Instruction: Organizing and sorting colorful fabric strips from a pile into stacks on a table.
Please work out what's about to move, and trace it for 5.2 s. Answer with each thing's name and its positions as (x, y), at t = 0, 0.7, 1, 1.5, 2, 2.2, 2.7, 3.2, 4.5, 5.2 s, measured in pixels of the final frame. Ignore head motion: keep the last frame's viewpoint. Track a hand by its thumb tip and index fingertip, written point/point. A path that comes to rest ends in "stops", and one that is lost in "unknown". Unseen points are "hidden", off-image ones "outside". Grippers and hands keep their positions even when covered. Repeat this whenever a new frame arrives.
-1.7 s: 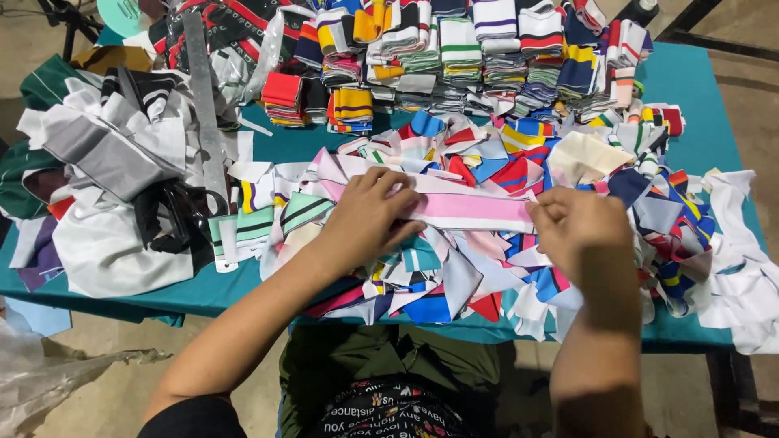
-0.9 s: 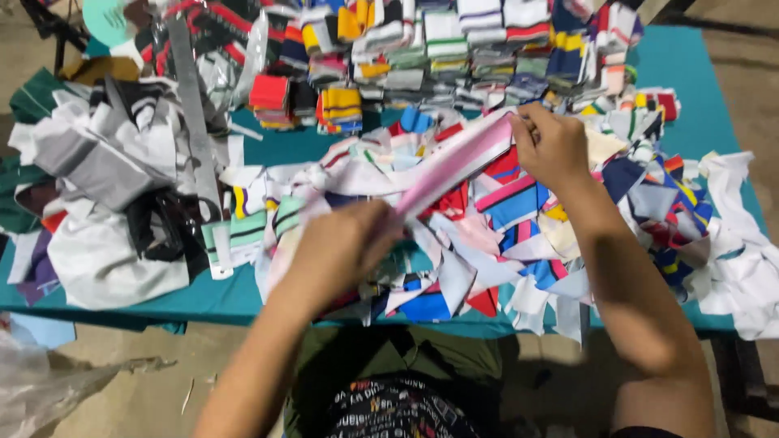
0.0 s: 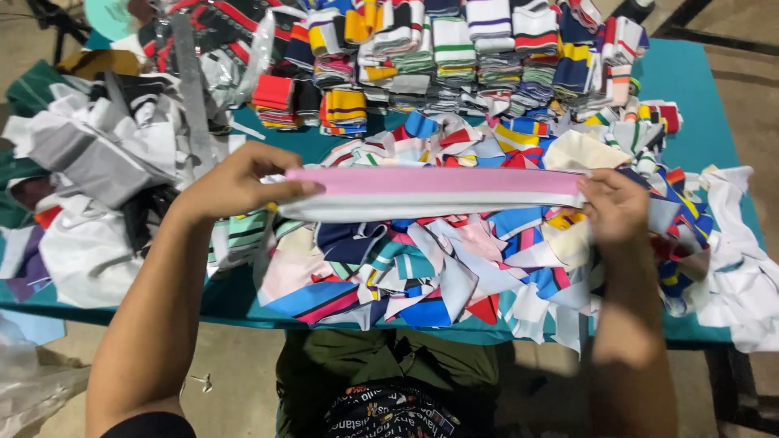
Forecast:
pink and white fabric strip: (432, 192) (446, 193) (449, 191) (451, 191) (459, 197) (460, 197) (447, 197) (398, 204) (417, 202) (440, 149)
left hand: (314, 191)/(297, 205) (312, 195)/(309, 171) (319, 193)/(311, 173) (321, 186)/(319, 180) (333, 198)/(331, 188) (330, 197)/(330, 195) (341, 195)/(337, 189) (401, 198)/(398, 188) (378, 201)/(387, 188) (400, 107)/(406, 104)
right hand: (581, 183)/(582, 177) (600, 178)/(602, 174) (596, 181)/(599, 175) (589, 178)/(591, 176) (596, 185)/(600, 173) (602, 180)/(602, 177) (560, 157)/(556, 156) (406, 192)/(394, 189) (459, 217)/(431, 196) (445, 178)/(436, 165)

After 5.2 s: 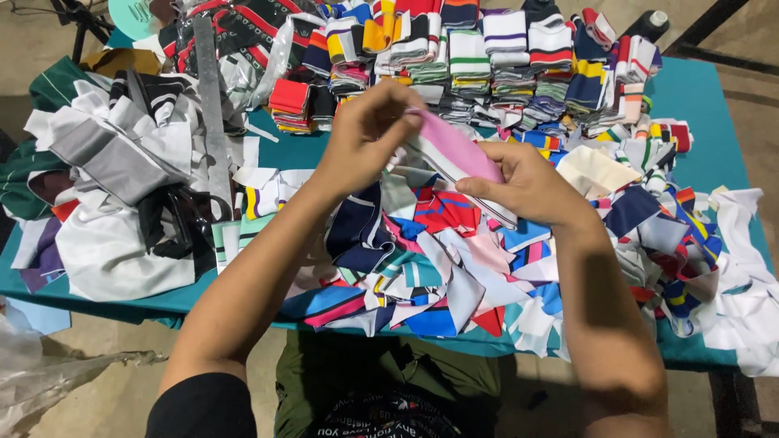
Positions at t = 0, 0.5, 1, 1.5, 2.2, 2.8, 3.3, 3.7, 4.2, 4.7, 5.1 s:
pink and white fabric strip: (453, 158) (438, 166) (440, 167) (442, 166) (445, 167) (455, 160) (452, 163) (453, 158) (455, 160) (481, 168) (473, 171)
left hand: (417, 116)/(422, 113) (381, 142)/(397, 134) (394, 159)/(402, 157) (397, 161)/(405, 155) (392, 169)/(405, 154) (397, 163)/(406, 132) (410, 164)/(423, 146) (401, 162)/(415, 140) (400, 170)/(411, 154) (436, 193)/(450, 184) (434, 199)/(453, 192)
right hand: (457, 186)/(447, 173) (458, 170)/(457, 168) (475, 170)/(470, 167) (476, 172)/(471, 166) (478, 175)/(472, 169) (506, 165)/(500, 157) (501, 152)/(490, 150) (507, 151)/(493, 149) (509, 151)/(496, 147) (526, 136)/(529, 128) (515, 134)/(515, 131)

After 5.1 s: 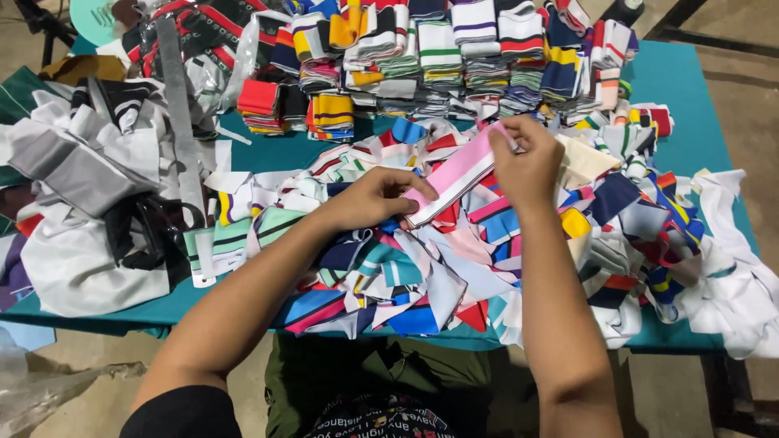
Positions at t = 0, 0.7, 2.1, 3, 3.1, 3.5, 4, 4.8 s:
pink and white fabric strip: (455, 174) (423, 181) (430, 179) (433, 177) (430, 179) (432, 178) (425, 179) (429, 171)
left hand: (416, 204)/(435, 196) (409, 185)/(417, 183) (412, 192)/(414, 187) (415, 196)/(417, 189) (417, 197)/(416, 189) (412, 194)/(416, 181) (412, 188)/(419, 172) (417, 194)/(412, 167)
right hand: (496, 134)/(495, 131) (446, 174)/(434, 148) (452, 172)/(442, 183) (453, 181)/(433, 154) (442, 186)/(426, 165) (458, 168)/(449, 169) (446, 174)/(436, 174) (452, 162)/(448, 163)

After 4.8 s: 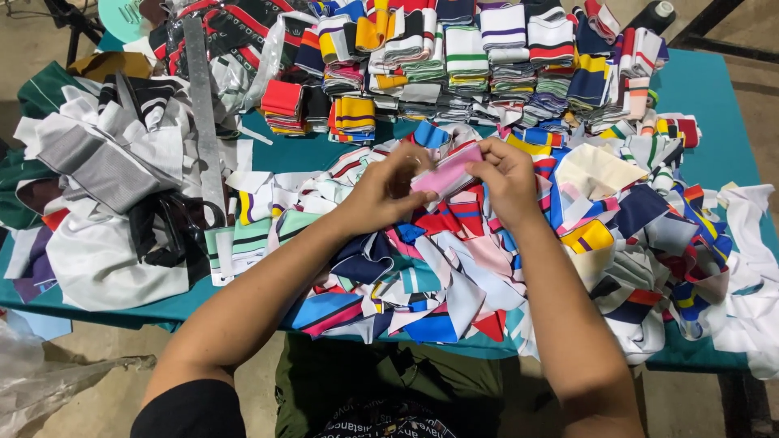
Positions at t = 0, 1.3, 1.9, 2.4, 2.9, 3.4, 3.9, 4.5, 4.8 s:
pink and white fabric strip: (448, 173) (432, 181) (430, 181) (439, 183) (440, 174) (434, 174) (340, 134) (278, 71) (281, 87)
left hand: (436, 195)/(432, 168) (430, 194)/(434, 180) (425, 191)/(425, 151) (433, 190)/(435, 169) (432, 180)/(421, 173) (426, 180)/(416, 166) (334, 134)/(317, 117) (273, 73)/(267, 77) (269, 89)/(270, 88)
right hand: (471, 164)/(466, 164) (446, 184)/(431, 164) (438, 189)/(436, 187) (442, 194)/(435, 158) (439, 189)/(427, 172) (438, 184)/(433, 161) (354, 133)/(344, 120) (276, 73)/(282, 59) (279, 93)/(277, 87)

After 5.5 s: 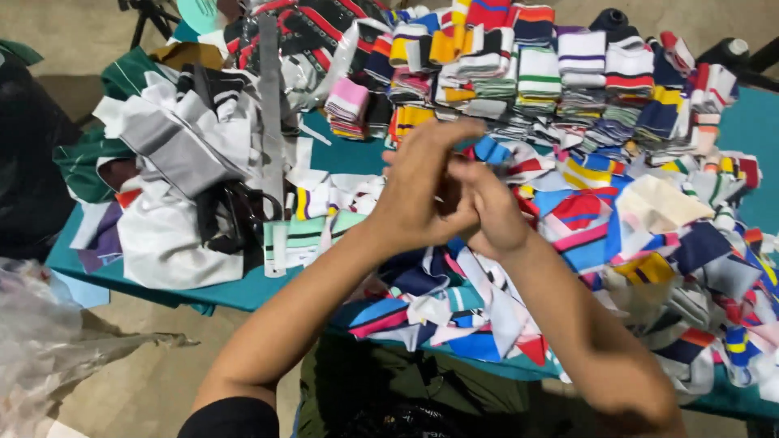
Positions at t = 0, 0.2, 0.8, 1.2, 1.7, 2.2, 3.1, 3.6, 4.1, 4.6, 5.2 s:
white strip with yellow and purple stripes: (310, 201) (310, 201) (310, 201) (309, 199) (330, 184) (514, 230) (510, 221) (518, 251) (542, 212) (499, 253) (561, 288)
navy fabric strip with white trim: (416, 270) (416, 270) (400, 271) (408, 228) (415, 232) hidden hidden hidden (425, 238) stops
left hand: (472, 192)/(480, 131) (454, 223)/(468, 171) (352, 266)/(360, 241) (294, 203)/(310, 190) (331, 185)/(317, 180) (538, 221)/(515, 218) (485, 180)/(456, 189) (493, 275)/(535, 232) (509, 254)/(566, 223) (474, 240)/(494, 231) (523, 287)/(527, 300)
right hand: (445, 155)/(409, 148) (471, 222)/(460, 220) (408, 289)/(392, 259) (414, 248)/(402, 223) (413, 257)/(403, 220) (528, 230)/(521, 197) (587, 199)/(617, 209) (568, 213)/(590, 188) (526, 256)/(549, 207) (491, 272)/(496, 276) (583, 282)/(566, 278)

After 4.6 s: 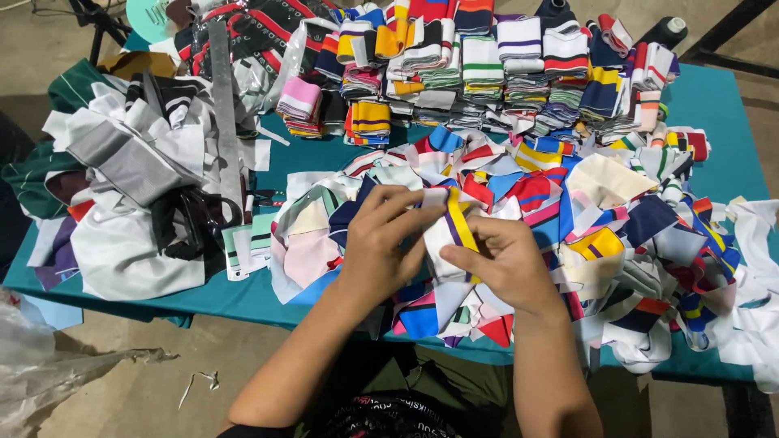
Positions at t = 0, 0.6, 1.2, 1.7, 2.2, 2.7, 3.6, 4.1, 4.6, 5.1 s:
white strip with yellow and purple stripes: (450, 234) (514, 261) (494, 233) (498, 236) (447, 224) (397, 209) (449, 198) (443, 196) (445, 193) (466, 174)
left hand: (424, 222)/(441, 211) (473, 264)/(476, 275) (502, 235)/(505, 205) (494, 260)/(502, 227) (436, 222)/(424, 192) (349, 231)/(334, 220) (454, 197)/(461, 199) (451, 186)/(460, 182) (442, 171)/(456, 169) (448, 166)/(452, 166)
right hand: (441, 251)/(447, 256) (524, 253)/(510, 251) (492, 275)/(486, 279) (488, 260)/(486, 240) (490, 273)/(507, 289) (431, 202)/(435, 208) (543, 175)/(564, 140) (496, 150)/(482, 156) (457, 206)/(458, 199) (486, 164)/(487, 157)

